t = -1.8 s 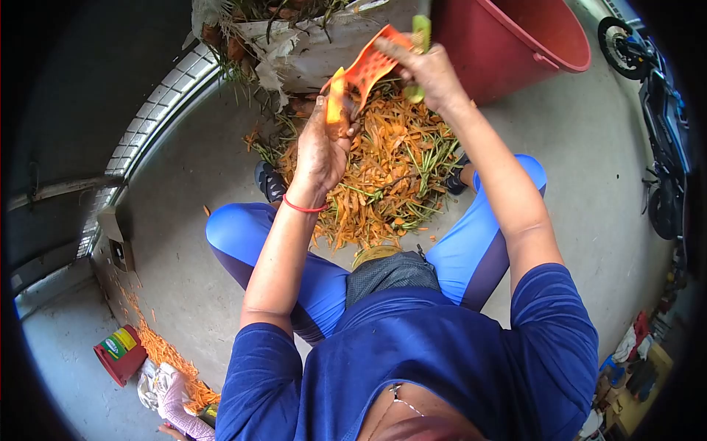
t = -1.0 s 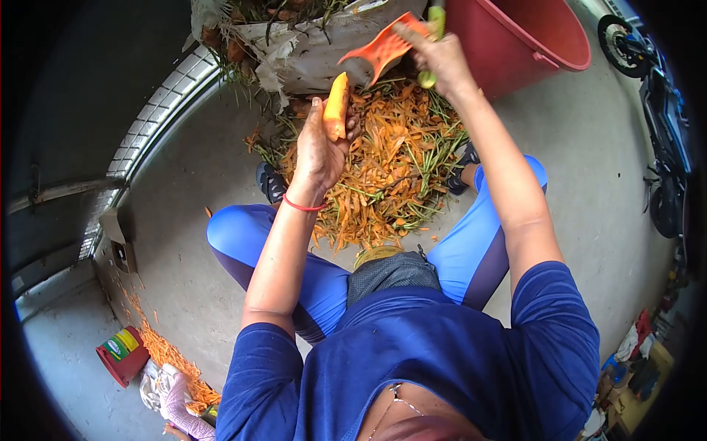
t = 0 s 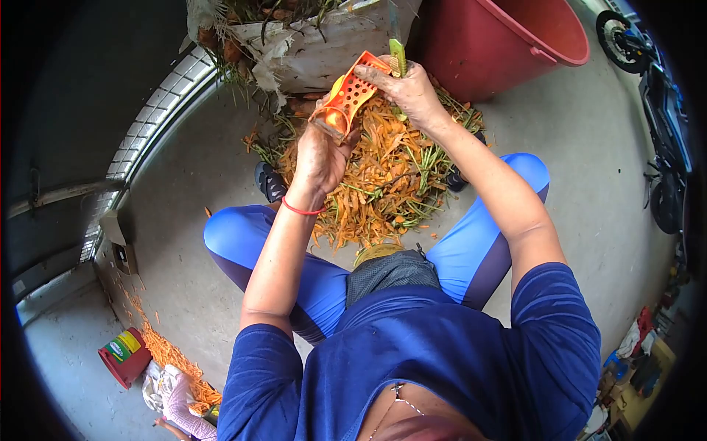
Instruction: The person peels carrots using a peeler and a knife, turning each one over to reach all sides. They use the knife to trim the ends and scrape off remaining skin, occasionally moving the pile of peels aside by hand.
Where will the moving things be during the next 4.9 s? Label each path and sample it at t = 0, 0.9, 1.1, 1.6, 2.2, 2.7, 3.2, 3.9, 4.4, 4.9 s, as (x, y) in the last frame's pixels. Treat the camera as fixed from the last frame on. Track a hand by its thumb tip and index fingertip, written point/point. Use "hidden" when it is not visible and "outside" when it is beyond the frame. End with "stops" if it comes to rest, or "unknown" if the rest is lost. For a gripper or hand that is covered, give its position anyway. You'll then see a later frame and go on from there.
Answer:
short peeled carrot: (336, 108) (328, 106) (328, 103) (330, 94) (353, 116) (353, 102) (349, 98) (395, 49) hidden hidden
orange plastic peeler: (352, 90) (384, 143) stops
green-handled knife: (398, 52) (389, 103) (358, 87) (399, 94) (399, 84) (387, 68) (370, 101) (429, 33) (481, 24) (392, 123)
left hand: (318, 109)/(336, 101) (342, 115)/(336, 103) (340, 111)/(332, 102) (340, 101)/(341, 80) (365, 118)/(356, 106) (364, 105)/(357, 98) (358, 112)/(352, 110) (367, 93)/(351, 63) (318, 116)/(311, 105) (307, 155)/(294, 153)
right hand: (362, 73)/(361, 76) (376, 109)/(395, 124) (359, 87)/(367, 103) (401, 103)/(401, 104) (382, 110)/(381, 100) (389, 72)/(393, 79) (377, 112)/(381, 104) (401, 49)/(400, 36) (463, 12)/(459, 13) (393, 134)/(392, 122)

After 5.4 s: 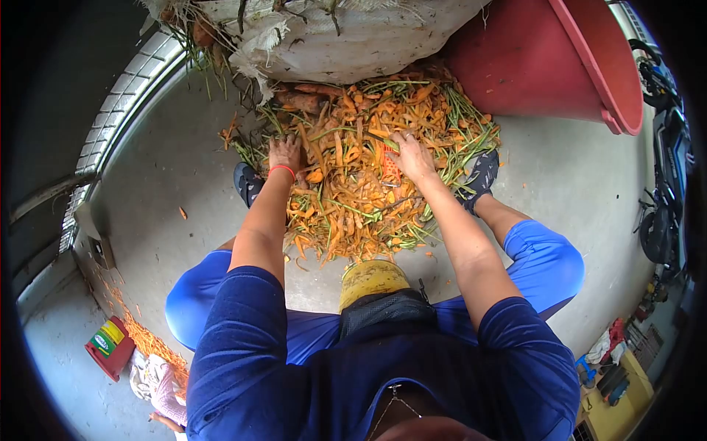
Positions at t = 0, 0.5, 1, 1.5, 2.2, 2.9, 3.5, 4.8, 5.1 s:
orange plastic peeler: (390, 162) (398, 165) (507, 133) (526, 92) (539, 97) (510, 85) (408, 148) (517, 92) (450, 153)
green-handled knife: (392, 144) (406, 143) (563, 99) (580, 86) (593, 103) (575, 89) (467, 103) (552, 77) (528, 105)
forked carrot with green stalks: (296, 157) (281, 175) (343, 145) (398, 144) (393, 130) (399, 107) (379, 121) (383, 147) (378, 132)
left hand: (297, 165)/(297, 137) (275, 191)/(269, 160) (347, 191)/(341, 178) (396, 193)/(360, 145) (416, 202)/(390, 137) (399, 174)/(380, 133) (347, 169)/(331, 156) (355, 200)/(343, 161) (361, 194)/(350, 172)
right hand: (393, 152)/(394, 137) (406, 155)/(411, 138) (540, 106)/(525, 93) (557, 83)/(540, 70) (551, 105)/(541, 89) (530, 86)/(526, 83) (426, 133)/(432, 125) (525, 82)/(531, 81) (471, 137)/(475, 132)

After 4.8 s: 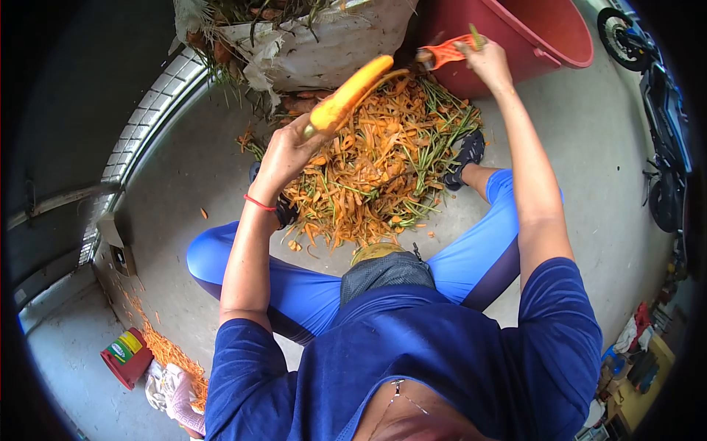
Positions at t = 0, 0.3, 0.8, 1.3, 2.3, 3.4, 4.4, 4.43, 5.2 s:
orange plastic peeler: (446, 52) (372, 76) (453, 42) (385, 52) (429, 55) (409, 25) (406, 34) (405, 34) (370, 63)
green-handled knife: (474, 34) (418, 41) (487, 28) (431, 27) (464, 36) (465, 14) (451, 22) (451, 22) (418, 37)
forked carrot with green stalks: (346, 97) (343, 90) (345, 89) (331, 78) (351, 89) (340, 70) (350, 71) (352, 71) (349, 56)
left hand: (331, 132)/(323, 113) (336, 130)/(330, 123) (333, 134)/(333, 122) (314, 118)/(299, 117) (317, 116)/(320, 126) (311, 105)/(316, 119) (311, 105)/(319, 126) (320, 105)/(328, 121) (332, 102)/(342, 110)
right hand: (451, 44)/(461, 43) (382, 65)/(397, 70) (459, 31)/(469, 41) (398, 42)/(405, 49) (439, 45)/(447, 56) (428, 21)/(434, 30) (429, 30)/(418, 29) (427, 30)/(417, 29) (384, 52)/(391, 58)

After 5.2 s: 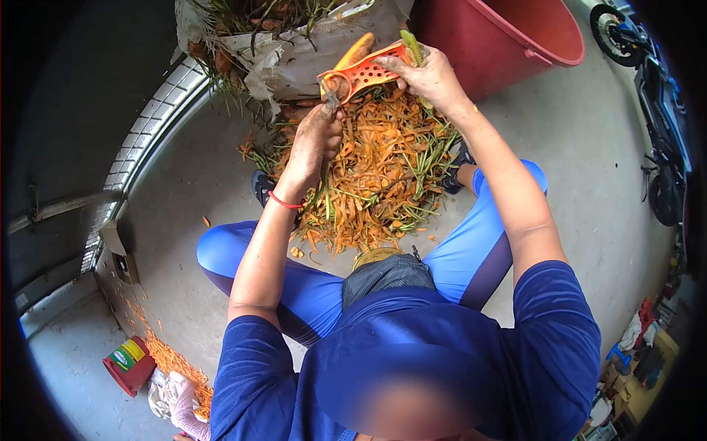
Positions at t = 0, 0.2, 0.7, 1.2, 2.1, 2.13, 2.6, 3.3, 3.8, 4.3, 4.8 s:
orange plastic peeler: (367, 71) (452, 30) (372, 63) (355, 74) (408, 26) (392, 31) (394, 43) (434, 20) (370, 65) (418, 51) (381, 56)
green-handled knife: (411, 44) (494, 27) (415, 36) (391, 45) (455, 15) (443, 16) (432, 23) (475, 16) (415, 32) (455, 32) (431, 18)
forked carrot with green stalks: (347, 64) (317, 68) (338, 75) (335, 72) (308, 75) (308, 76) (338, 91) (339, 89) (347, 90) stops
left hand: (331, 109)/(341, 116) (303, 111)/(316, 119) (320, 107)/(329, 118) (315, 103)/(325, 118) (293, 106)/(304, 117) (294, 105)/(303, 116) (312, 112)/(316, 129) (310, 117)/(311, 134) (325, 114)/(330, 129) (314, 117)/(323, 130) (305, 118)/(320, 125)
right hand: (380, 60)/(387, 66) (463, 29)/(471, 42) (386, 51)/(392, 53) (367, 65)/(368, 51) (424, 22)/(432, 32) (411, 28)/(419, 37) (404, 37)/(415, 37) (446, 14)/(451, 15) (381, 53)/(386, 56) (428, 42)/(438, 49) (400, 39)/(396, 40)

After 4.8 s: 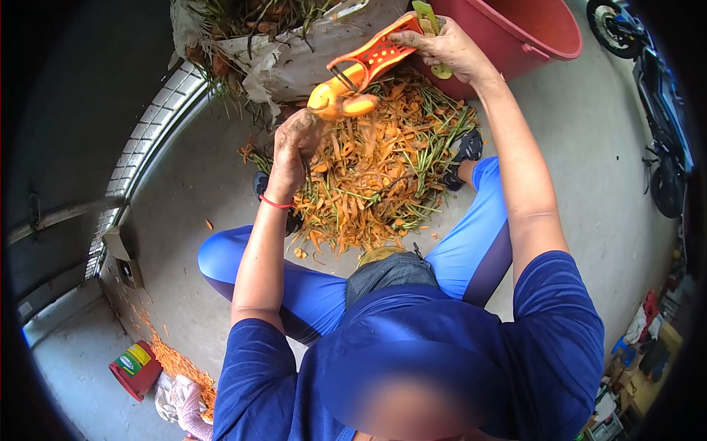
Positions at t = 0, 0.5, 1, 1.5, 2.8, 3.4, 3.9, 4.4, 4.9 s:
orange plastic peeler: (377, 55) (443, 31) (366, 35) (380, 58) (378, 67) (361, 72) (387, 52) (343, 87) (413, 24)
green-handled knife: (425, 15) (485, 21) (419, 21) (425, 25) (415, 37) (400, 40) (424, 25) (384, 48) (454, 15)
forked carrot with green stalks: (342, 93) (323, 70) (345, 73) (332, 91) (329, 91) (326, 85) (340, 97) (327, 85) (329, 94)
left hand: (302, 119)/(318, 126) (283, 113)/(295, 125) (340, 103)/(354, 105) (340, 112)/(329, 97) (318, 117)/(309, 102) (325, 124)/(317, 130) (332, 136)/(334, 126) (325, 135)/(311, 138) (323, 140)/(322, 140)
right hand: (395, 38)/(392, 38) (459, 26)/(462, 34) (389, 30)/(381, 31) (391, 45)/(398, 53) (388, 55)/(387, 40) (368, 59)/(380, 64) (396, 42)/(407, 46) (356, 72)/(357, 65) (425, 12)/(433, 21)

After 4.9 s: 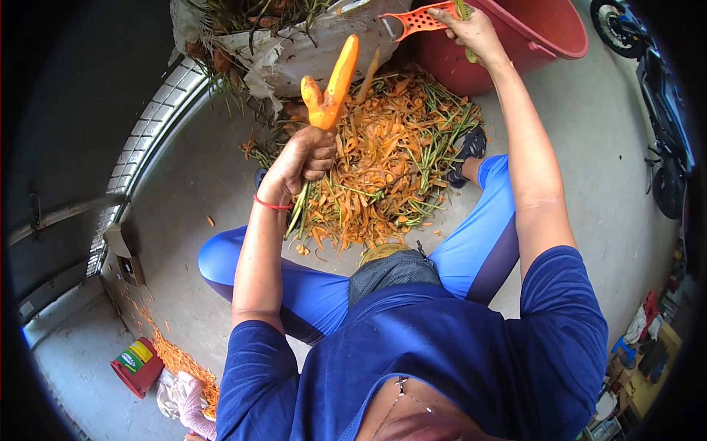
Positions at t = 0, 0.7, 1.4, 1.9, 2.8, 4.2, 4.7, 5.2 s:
orange plastic peeler: (420, 20) (377, 58) (413, 21) (385, 124) (379, 159) stops
green-handled knife: (462, 11) (421, 25) (456, 11) (408, 106) (383, 110) (380, 99) (389, 91) (373, 85)
forked carrot with green stalks: (334, 90) (330, 86) (345, 90) (330, 110) (336, 117) (330, 91) (327, 134) (322, 131)
left hand: (327, 137)/(326, 137) (330, 134)/(328, 132) (334, 140)/(336, 124) (326, 143)/(316, 123) (324, 140)/(321, 132) (319, 104)/(334, 93) (336, 135)/(327, 125) (330, 138)/(321, 121)
right hand: (432, 8)/(440, 17) (388, 43)/(401, 51) (429, 7)/(434, 13) (395, 116)/(401, 120) (374, 117)/(378, 120) (361, 118)/(356, 110) (389, 99)/(391, 96) (381, 98)/(376, 103)

